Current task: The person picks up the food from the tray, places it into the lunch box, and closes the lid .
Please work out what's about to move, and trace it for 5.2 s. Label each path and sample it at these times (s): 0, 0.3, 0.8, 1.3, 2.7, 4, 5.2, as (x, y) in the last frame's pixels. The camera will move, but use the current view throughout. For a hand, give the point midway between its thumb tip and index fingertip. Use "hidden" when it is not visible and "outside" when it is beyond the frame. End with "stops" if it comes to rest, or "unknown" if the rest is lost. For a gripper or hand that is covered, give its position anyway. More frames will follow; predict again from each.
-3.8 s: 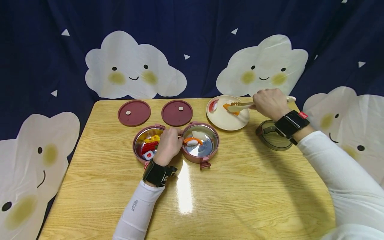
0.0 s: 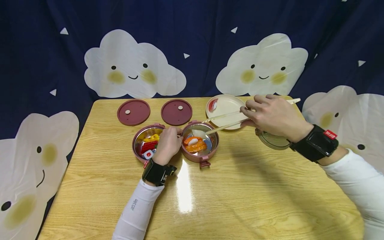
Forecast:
cream tongs: (245, 116) (249, 102) (243, 98) (240, 97) (249, 99) (245, 122) (231, 131)
red and white sushi toy: (213, 105) (213, 105) (213, 105) (213, 105) (216, 106) (204, 137) (200, 150)
right hand: (243, 116) (247, 102) (246, 97) (242, 98) (250, 100) (245, 123) (236, 137)

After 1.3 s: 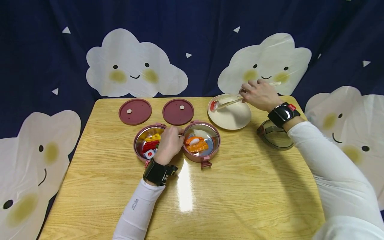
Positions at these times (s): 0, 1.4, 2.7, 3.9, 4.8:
cream tongs: (242, 97) (251, 99) (247, 123) (233, 132) (233, 132)
red and white sushi toy: (215, 105) (218, 106) (206, 137) (202, 150) (201, 152)
right hand: (244, 98) (252, 101) (248, 123) (238, 138) (238, 137)

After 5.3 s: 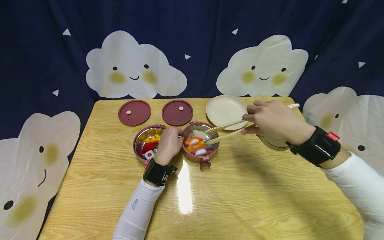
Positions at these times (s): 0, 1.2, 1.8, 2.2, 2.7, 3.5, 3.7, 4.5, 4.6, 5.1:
cream tongs: (247, 125) (254, 132) (252, 137) (253, 137) (254, 139) hidden hidden (253, 138) stops
left hand: (186, 134) (186, 134) (186, 134) (187, 135) (187, 134) (187, 134) (187, 134) (186, 134) (186, 133) (173, 115)
right hand: (247, 128) (255, 133) (255, 137) (254, 139) (256, 138) (238, 124) (229, 124) (218, 132) stops

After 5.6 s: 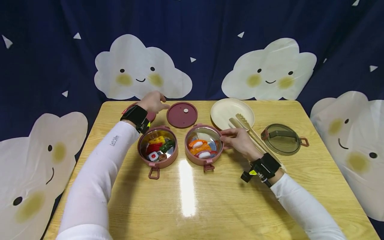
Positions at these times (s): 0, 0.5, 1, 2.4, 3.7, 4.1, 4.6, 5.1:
round maroon lid: (182, 115) (182, 115) (182, 115) (182, 104) (201, 138) (204, 140) stops
left hand: (169, 105) (168, 109) (171, 112) (172, 97) (190, 126) (194, 129) stops

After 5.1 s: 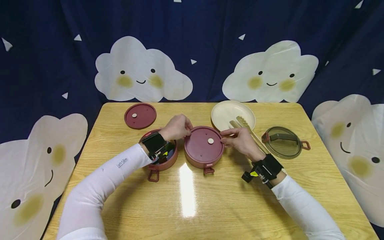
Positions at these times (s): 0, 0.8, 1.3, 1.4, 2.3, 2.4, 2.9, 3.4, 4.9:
left hand: (193, 132) (194, 132) (198, 140) (199, 143) (196, 154) (196, 154) (196, 154) (196, 154) (129, 114)
right hand: (222, 137) (222, 137) (212, 136) (208, 140) (200, 146) (200, 146) unknown

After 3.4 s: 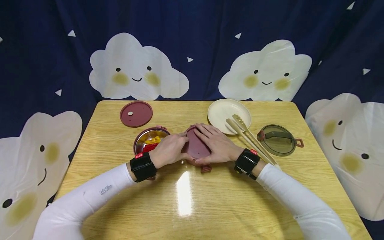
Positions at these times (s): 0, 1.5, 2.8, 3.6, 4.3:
round maroon lid: (136, 114) (136, 114) (133, 114) (137, 126) (150, 143)
left hand: (193, 152) (125, 112) (120, 117) (124, 123) (138, 137)

